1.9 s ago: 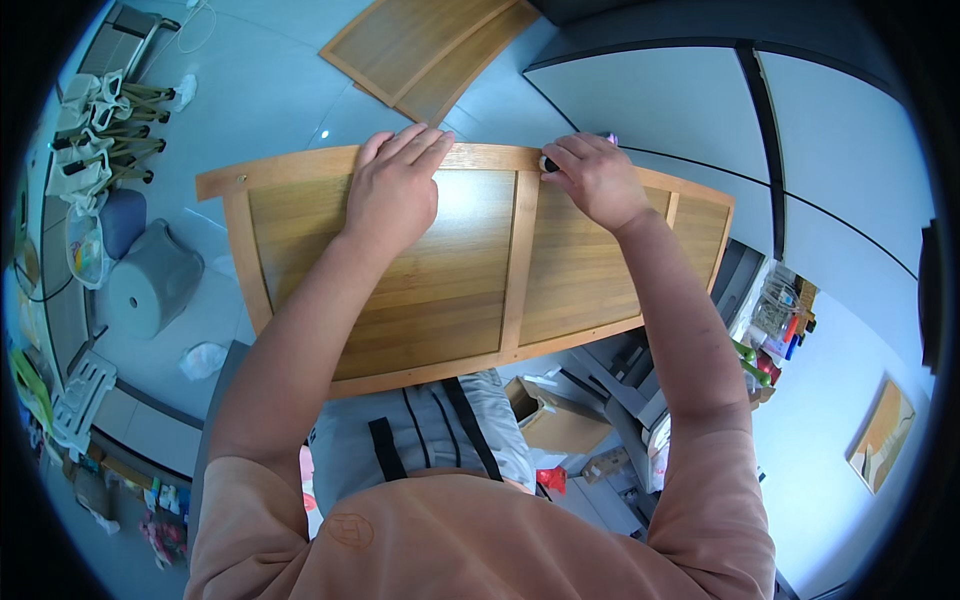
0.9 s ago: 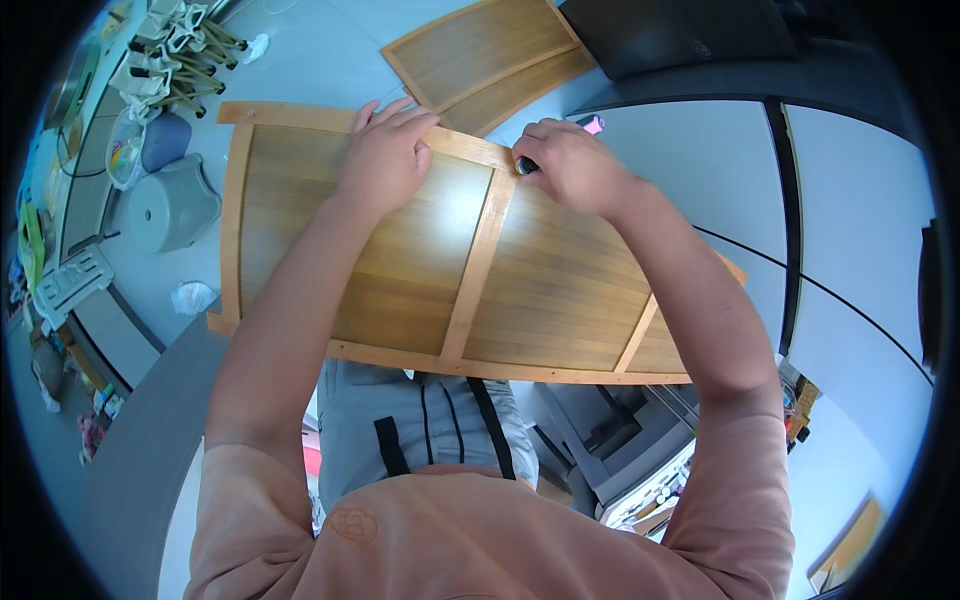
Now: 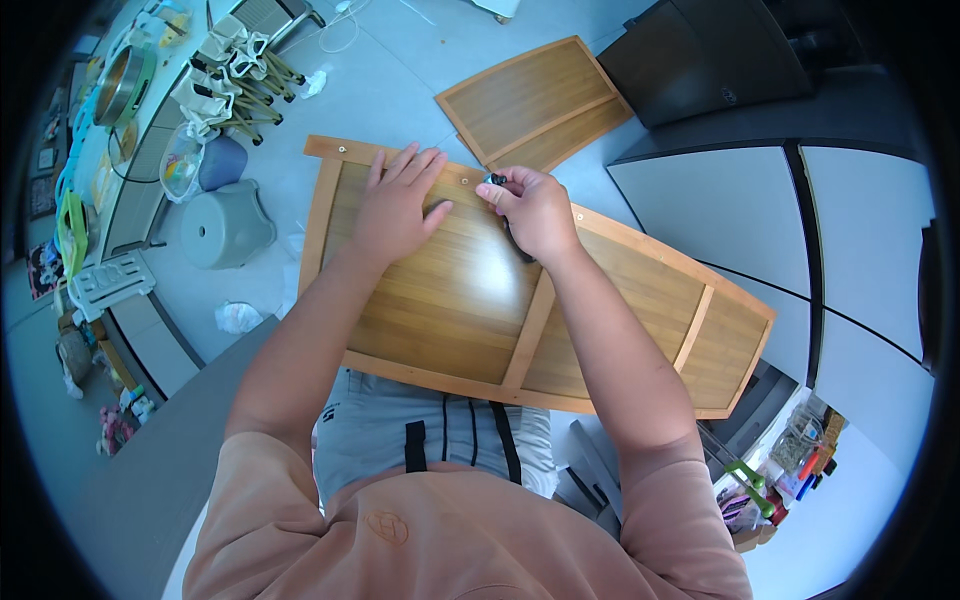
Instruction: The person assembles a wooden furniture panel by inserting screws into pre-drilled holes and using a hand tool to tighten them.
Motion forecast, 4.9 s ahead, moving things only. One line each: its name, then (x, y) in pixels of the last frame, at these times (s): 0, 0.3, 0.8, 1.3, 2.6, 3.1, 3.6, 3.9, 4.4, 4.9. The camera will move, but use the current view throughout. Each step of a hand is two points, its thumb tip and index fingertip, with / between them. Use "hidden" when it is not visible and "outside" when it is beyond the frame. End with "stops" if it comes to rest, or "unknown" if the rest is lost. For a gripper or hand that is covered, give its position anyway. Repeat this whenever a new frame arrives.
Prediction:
pink and black ratchet wrench: (511, 219) (521, 208) (530, 223) (515, 214) (510, 253) (542, 184) (504, 243) (448, 184) (520, 220) (440, 185)
left hand: (443, 205)/(442, 155) (449, 216)/(463, 169) (458, 230)/(479, 185) (451, 224)/(472, 180) (459, 221)/(479, 180) (455, 220)/(476, 177) (453, 219)/(475, 176) (400, 170)/(426, 139) (410, 194)/(412, 148) (398, 192)/(417, 149)
right hand: (479, 185)/(485, 184) (493, 207)/(506, 188) (509, 222)/(524, 205) (502, 217)/(512, 197) (501, 214)/(517, 207) (527, 213)/(526, 175) (518, 291)/(513, 251) (438, 236)/(424, 210) (549, 258)/(552, 233) (431, 220)/(421, 201)

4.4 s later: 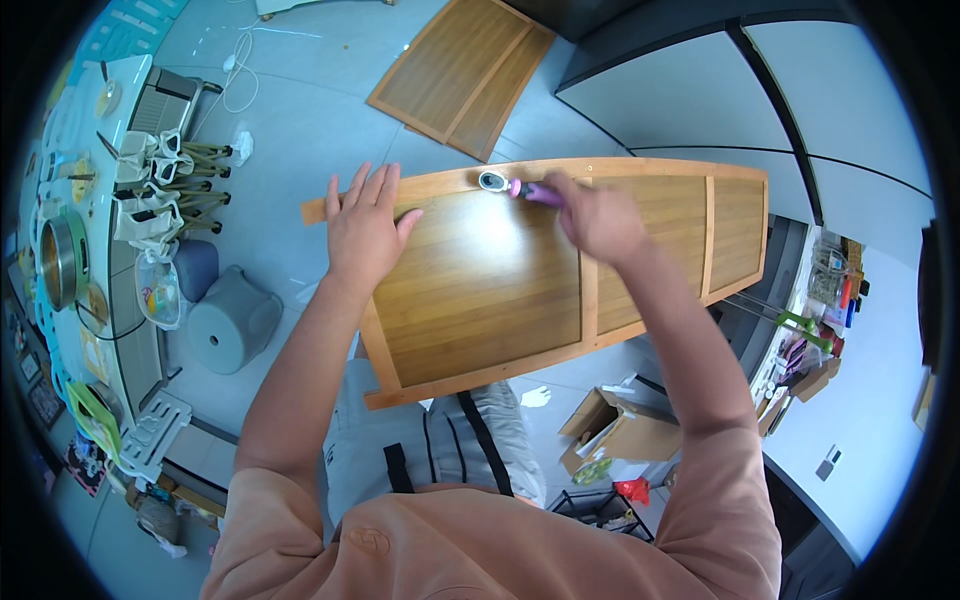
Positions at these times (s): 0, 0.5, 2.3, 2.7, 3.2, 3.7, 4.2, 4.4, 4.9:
pink and black ratchet wrench: (525, 189) (444, 192) (518, 157) (464, 219) (537, 181) (458, 140) (528, 190) (534, 190) (548, 194)
left hand: (411, 210)/(391, 167) (397, 212)/(397, 165) (410, 210)/(387, 179) (413, 211)/(391, 180) (414, 210)/(390, 179) (409, 211)/(387, 180) (416, 210)/(392, 181) (426, 210)/(401, 182) (440, 221)/(416, 185)
right hand: (567, 213)/(559, 189) (451, 228)/(433, 214) (535, 151)/(530, 140) (486, 273)/(471, 254) (570, 191)/(561, 173) (464, 180)/(454, 162) (520, 218)/(538, 192) (512, 197)/(543, 200) (526, 201)/(545, 186)

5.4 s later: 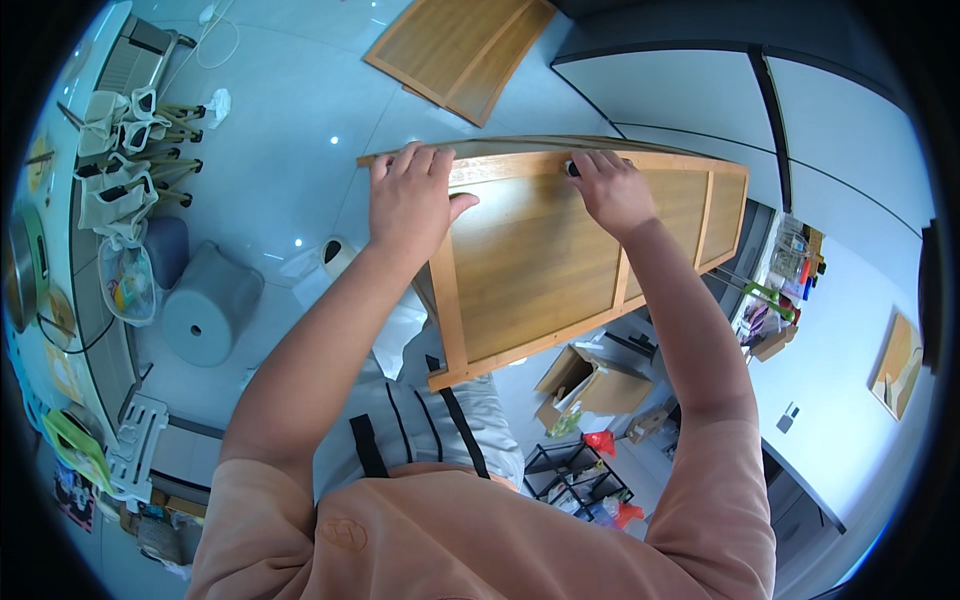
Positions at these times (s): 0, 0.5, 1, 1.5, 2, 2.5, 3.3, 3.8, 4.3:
pink and black ratchet wrench: (582, 171) (578, 168) (570, 152) (478, 169) (484, 175) (480, 218) (414, 226) (440, 130) (439, 213)
left hand: (470, 202)/(448, 153) (463, 198)/(442, 155) (444, 191)/(419, 148) (431, 197)/(403, 144) (440, 212)/(422, 155) (443, 213)/(428, 157) (385, 230)/(387, 230) (370, 169)/(369, 158) (363, 195)/(364, 170)
right hand: (574, 180)/(581, 166) (567, 175)/(570, 157) (560, 167)/(553, 152) (453, 191)/(454, 166) (459, 186)/(467, 160) (456, 193)/(479, 173) (425, 225)/(429, 204) (432, 118)/(422, 91) (467, 269)/(442, 241)

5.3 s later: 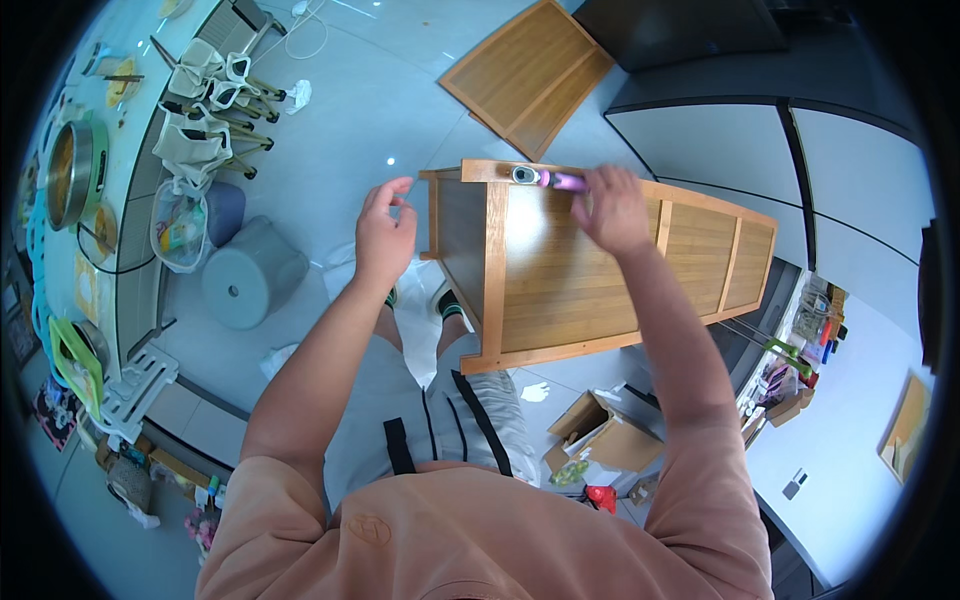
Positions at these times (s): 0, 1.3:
pink and black ratchet wrench: (552, 178) (540, 204)
left hand: (404, 206)/(406, 182) (477, 226)/(466, 162)
right hand: (575, 200)/(584, 182) (537, 230)/(570, 227)

